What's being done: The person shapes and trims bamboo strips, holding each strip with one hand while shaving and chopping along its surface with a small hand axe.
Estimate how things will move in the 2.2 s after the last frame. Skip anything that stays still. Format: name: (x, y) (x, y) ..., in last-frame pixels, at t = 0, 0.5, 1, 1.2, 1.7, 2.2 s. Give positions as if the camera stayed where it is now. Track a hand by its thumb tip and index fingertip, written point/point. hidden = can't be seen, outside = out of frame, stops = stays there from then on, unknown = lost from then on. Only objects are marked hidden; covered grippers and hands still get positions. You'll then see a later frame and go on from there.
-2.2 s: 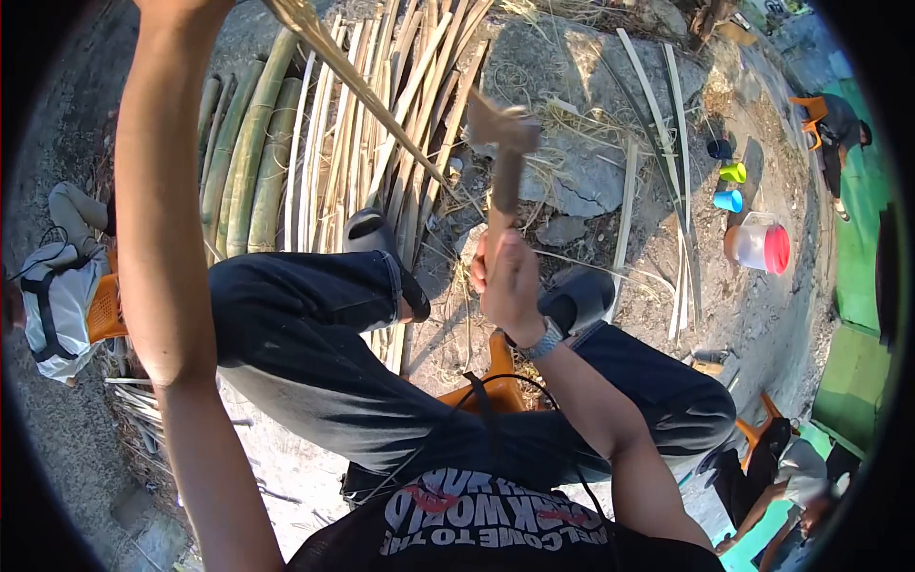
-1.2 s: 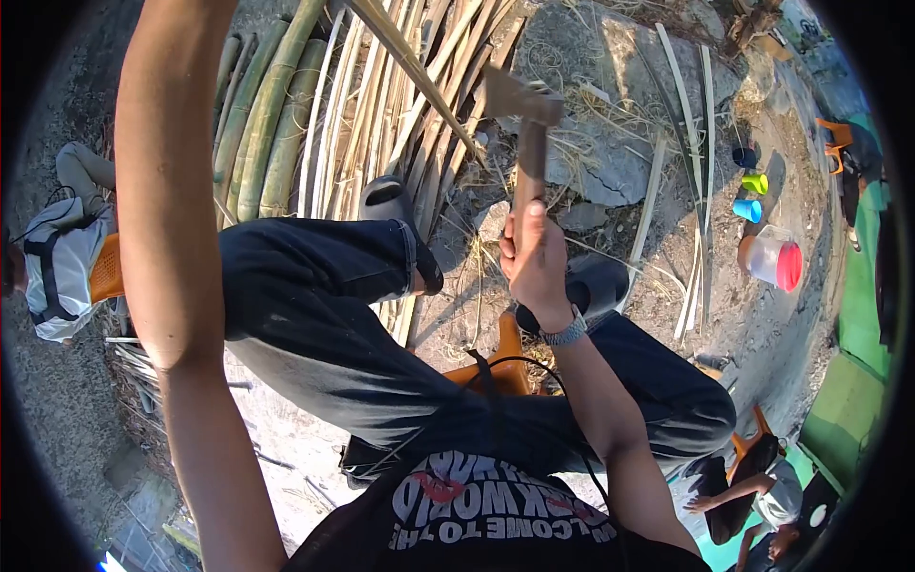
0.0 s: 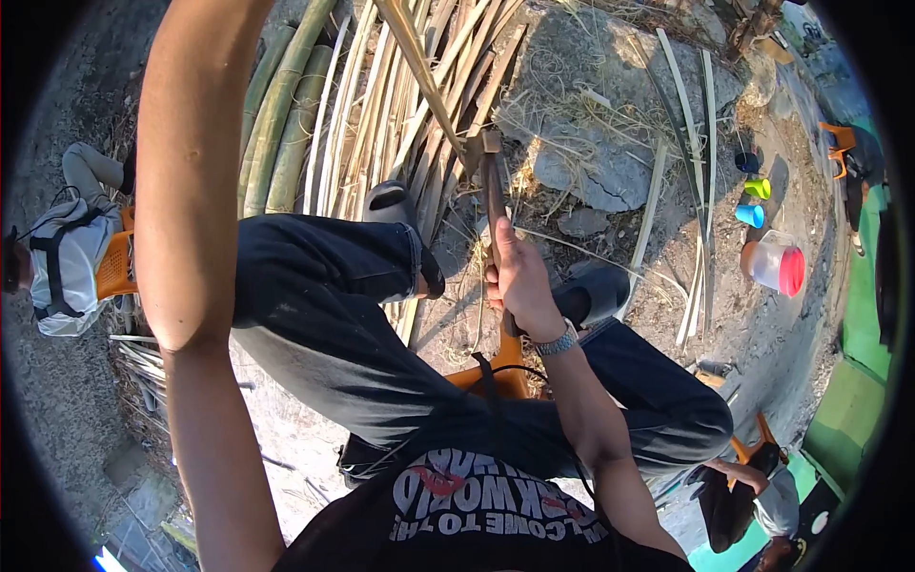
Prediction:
small hand axe with wooden handle: hidden (505, 179) (517, 195) (502, 188) (544, 154) (505, 184)

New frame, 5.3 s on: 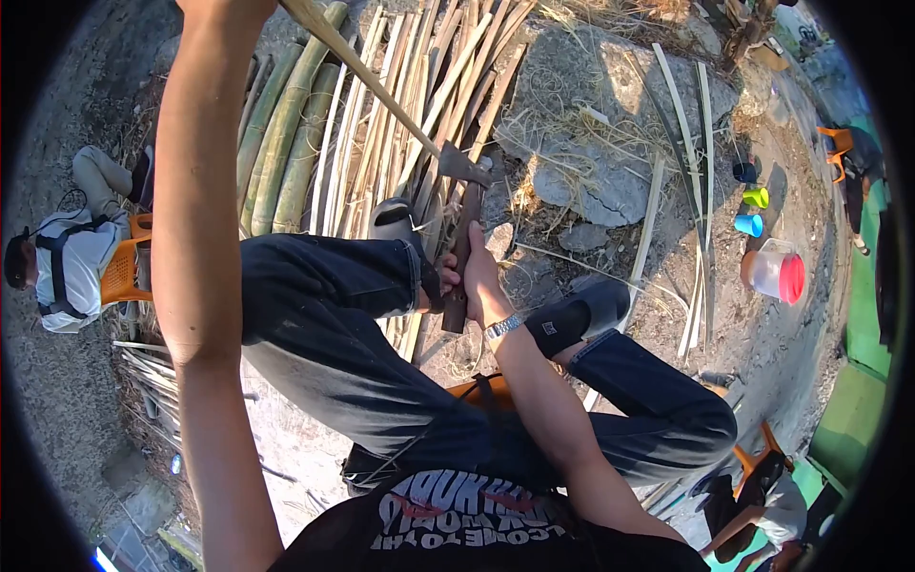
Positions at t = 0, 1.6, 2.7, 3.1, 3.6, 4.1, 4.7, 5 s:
small hand axe with wooden handle: (467, 217) hidden (484, 239) (470, 212) (514, 118) (510, 230) (716, 91) (824, 128)
long split bamboo strip: (363, 74) hidden (367, 44) (346, 35) (334, 4) (354, 19) (413, 31) (425, 38)

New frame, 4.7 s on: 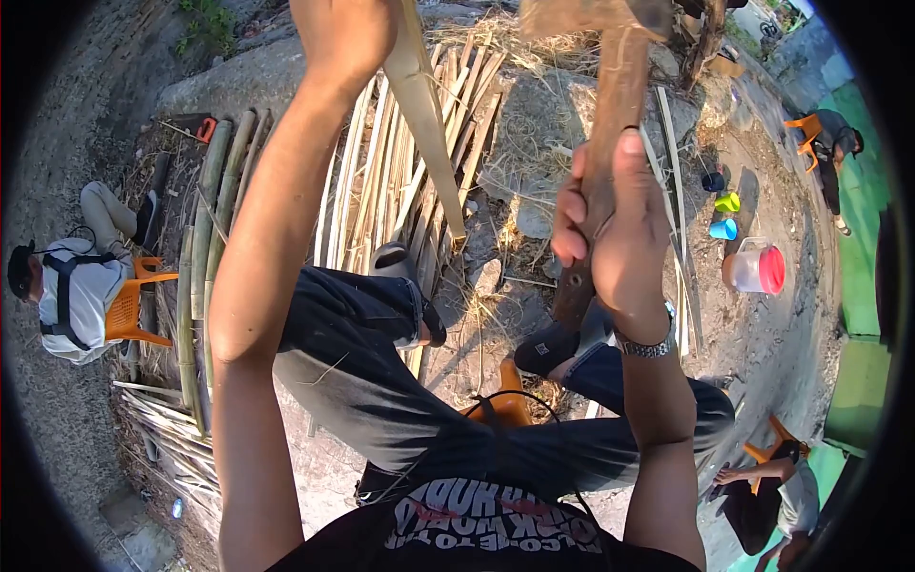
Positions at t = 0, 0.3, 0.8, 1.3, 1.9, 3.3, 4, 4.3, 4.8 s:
small hand axe with wooden handle: (615, 114) (688, 111) (549, 153) (545, 176) (684, 139) (691, 124) (606, 104) (602, 181) (599, 212)
long split bamboo strip: (420, 103) (428, 107) (440, 109) (439, 100) (440, 109) (626, 103) (529, 70) (494, 139) (524, 161)
left hand: outside outside outside outside outside (446, 128)/(486, 133) unknown
right hand: (625, 139)/(569, 183) (663, 105)/(597, 161) (616, 145)/(563, 200) (563, 177)/(552, 232) (653, 147)/(586, 183) (691, 83)/(678, 72) (567, 130)/(570, 138) (622, 186)/(581, 227) (650, 208)/(600, 261)

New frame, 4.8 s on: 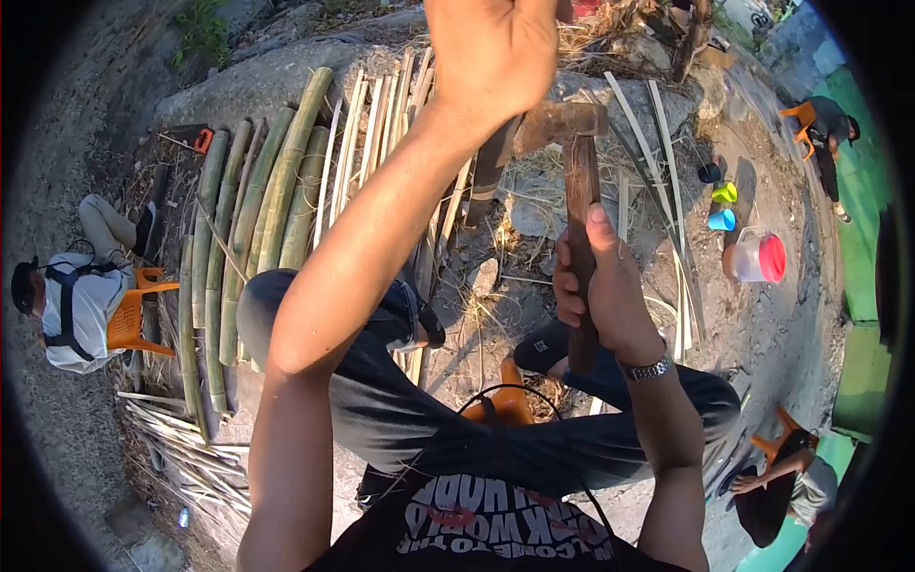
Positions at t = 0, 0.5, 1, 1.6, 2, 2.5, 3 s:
small hand axe with wooden handle: (582, 197) (568, 180) (531, 179) (512, 183) (650, 120) (503, 226) (561, 133)
long split bamboo strip: (496, 146) (501, 132) (495, 110) (476, 103) (459, 104) (480, 100) (480, 115)
right hand: (633, 189)/(586, 247) (589, 183)/(565, 250) (539, 194)/(544, 248) (516, 184)/(523, 238) (618, 143)/(556, 188) (501, 225)/(508, 266) (553, 157)/(523, 198)

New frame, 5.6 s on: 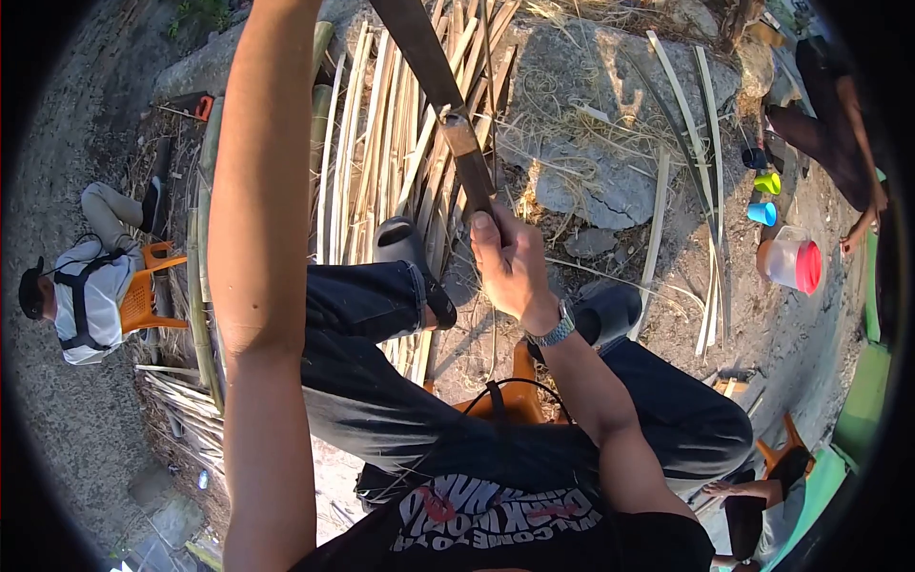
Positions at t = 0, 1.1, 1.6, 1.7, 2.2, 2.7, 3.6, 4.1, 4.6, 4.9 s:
small hand axe with wooden handle: hidden hidden (511, 218) (514, 215) (534, 192) (479, 213) (558, 161) (593, 219) (573, 221) (658, 251)
long split bamboo strip: hidden hidden (458, 70) (450, 74) (418, 94) (401, 101) (368, 115) (394, 166) (389, 178) (403, 139)

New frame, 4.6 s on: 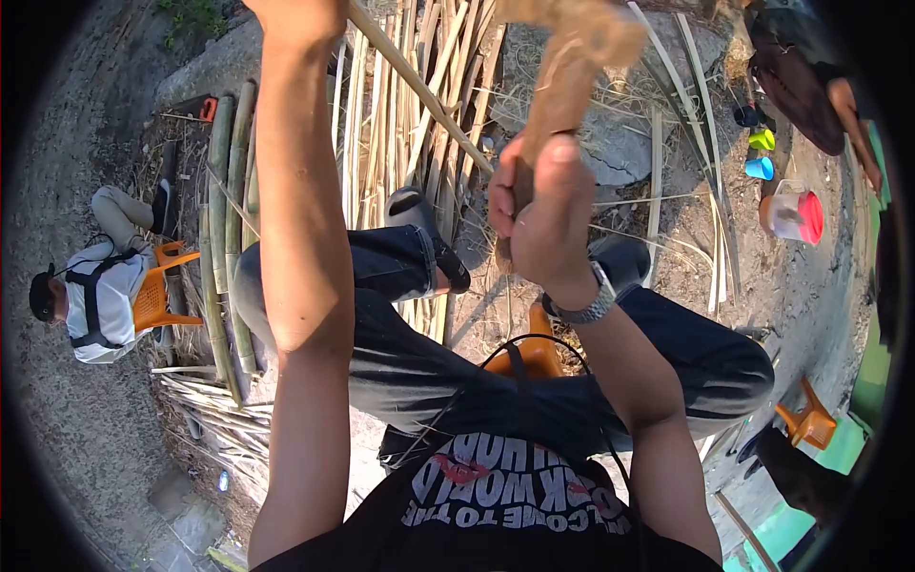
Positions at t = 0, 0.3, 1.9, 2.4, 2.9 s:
small hand axe with wooden handle: (558, 103) (617, 82) hidden hidden (615, 167)
long split bamboo strip: (409, 77) (414, 71) hidden hidden (438, 91)
right hand: (561, 128)/(514, 186) (639, 67)/(550, 137) unknown

